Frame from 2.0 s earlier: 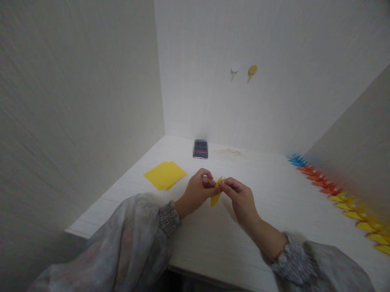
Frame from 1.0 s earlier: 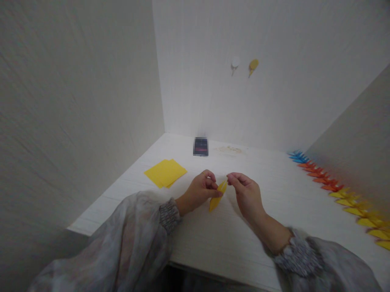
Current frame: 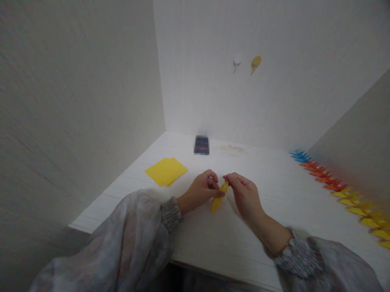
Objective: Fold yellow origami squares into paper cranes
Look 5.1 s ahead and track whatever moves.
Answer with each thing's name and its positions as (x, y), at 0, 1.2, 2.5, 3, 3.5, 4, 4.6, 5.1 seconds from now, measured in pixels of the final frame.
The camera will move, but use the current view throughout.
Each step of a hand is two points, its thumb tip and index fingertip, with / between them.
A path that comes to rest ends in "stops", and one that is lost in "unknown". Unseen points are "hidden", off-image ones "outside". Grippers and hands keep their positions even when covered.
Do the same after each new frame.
partly folded yellow paper crane: (219, 196) (221, 190) (219, 184) (221, 185) (219, 191) stops
left hand: (227, 194)/(217, 182) (222, 183)/(213, 174) (221, 182)/(217, 181) (221, 180)/(214, 173) (223, 180)/(219, 182) (221, 179)/(217, 184) (216, 170)/(216, 184) (222, 180)/(217, 184)
right hand: (229, 176)/(225, 180) (225, 192)/(220, 190) (223, 181)/(223, 184) (222, 181)/(226, 184) (220, 185)/(227, 180) (215, 189)/(216, 192) (216, 191)/(219, 195) (218, 188)/(217, 192)

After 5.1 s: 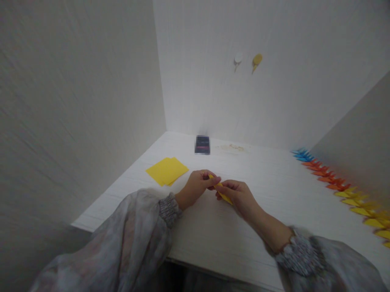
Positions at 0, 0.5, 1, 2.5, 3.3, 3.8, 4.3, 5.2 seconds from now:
partly folded yellow paper crane: (221, 191) (222, 177) (215, 177) (222, 177) (220, 176) (219, 176) (217, 179) (216, 182)
left hand: (222, 178)/(218, 183) (221, 174)/(221, 184) (222, 180)/(218, 188) (224, 184)/(221, 182) (223, 182)/(217, 181) (224, 180)/(214, 173) (221, 178)/(219, 183) (218, 174)/(217, 184)
right hand: (218, 187)/(217, 191) (226, 183)/(224, 187) (221, 189)/(219, 192) (224, 181)/(224, 185) (224, 181)/(223, 182) (222, 181)/(226, 181) (219, 182)/(225, 183) (215, 184)/(221, 185)

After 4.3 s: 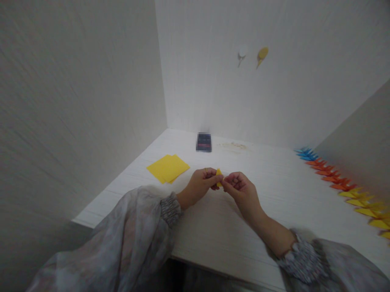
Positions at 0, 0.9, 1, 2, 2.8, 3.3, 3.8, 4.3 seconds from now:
left hand: (224, 176)/(222, 182) (221, 172)/(219, 183) (221, 172)/(219, 183) (216, 169)/(215, 182) (224, 178)/(220, 183) (225, 179)/(220, 183) (225, 177)/(220, 182) (221, 174)/(218, 184)
right hand: (222, 181)/(228, 181) (218, 182)/(224, 183) (218, 183)/(223, 183) (217, 184)/(221, 184) (222, 184)/(229, 178) (217, 186)/(218, 193) (216, 189)/(217, 195) (218, 190)/(220, 198)

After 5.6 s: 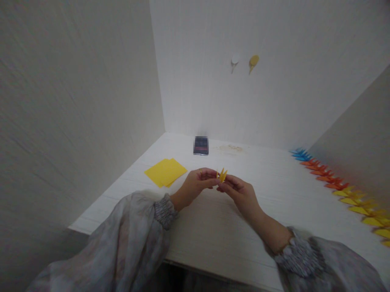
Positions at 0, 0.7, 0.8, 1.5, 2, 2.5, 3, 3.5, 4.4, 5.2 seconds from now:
partly folded yellow paper crane: (222, 176) (221, 177) (221, 177) (219, 178) (220, 175) (220, 177) (220, 177) (221, 181) (219, 184) (218, 180)
left hand: (220, 181)/(219, 177) (222, 186)/(222, 178) (222, 186)/(221, 178) (220, 180)/(215, 179) (220, 184)/(215, 177) (220, 185)/(218, 177) (220, 186)/(218, 179) (218, 185)/(218, 183) (220, 187)/(209, 175) (219, 183)/(210, 174)
right hand: (220, 185)/(218, 177) (221, 186)/(221, 181) (221, 185)/(221, 181) (222, 183)/(222, 183) (224, 181)/(227, 175) (223, 185)/(225, 177) (223, 186)/(224, 180) (225, 187)/(226, 186) (222, 186)/(232, 178) (221, 184)/(224, 178)

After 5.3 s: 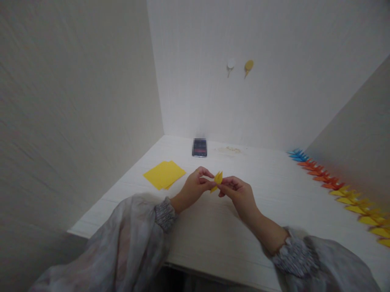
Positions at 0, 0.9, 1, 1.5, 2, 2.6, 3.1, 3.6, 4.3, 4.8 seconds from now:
left hand: (217, 183)/(211, 178) (218, 182)/(214, 180) (219, 183)/(215, 177) (219, 185)/(214, 177) (218, 188)/(215, 180) (217, 188)/(215, 182) (217, 187)/(217, 184) (218, 188)/(213, 180) (220, 189)/(209, 176) (219, 185)/(205, 175)

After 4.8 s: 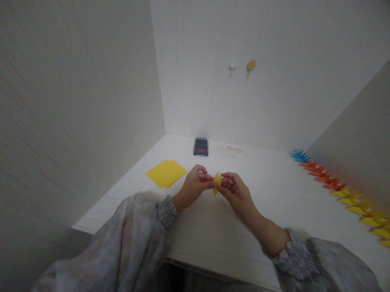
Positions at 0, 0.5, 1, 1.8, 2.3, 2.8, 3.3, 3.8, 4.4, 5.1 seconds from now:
partly folded yellow paper crane: (217, 182) (218, 183) (215, 184) (216, 191) (216, 193) (217, 193) (217, 196) (216, 195) (217, 191) (216, 181)
left hand: (219, 184)/(205, 174) (219, 186)/(205, 174) (218, 187)/(210, 171) (220, 192)/(213, 176) (221, 194)/(214, 177) (221, 195)/(214, 178) (223, 195)/(214, 180) (222, 196)/(215, 180) (222, 192)/(212, 178) (217, 182)/(212, 179)
right hand: (218, 186)/(224, 177) (219, 187)/(228, 175) (218, 188)/(221, 181) (220, 186)/(220, 189) (222, 186)/(220, 189) (223, 184)/(221, 188) (218, 187)/(220, 194) (221, 185)/(218, 191) (228, 178)/(224, 185) (220, 187)/(216, 182)

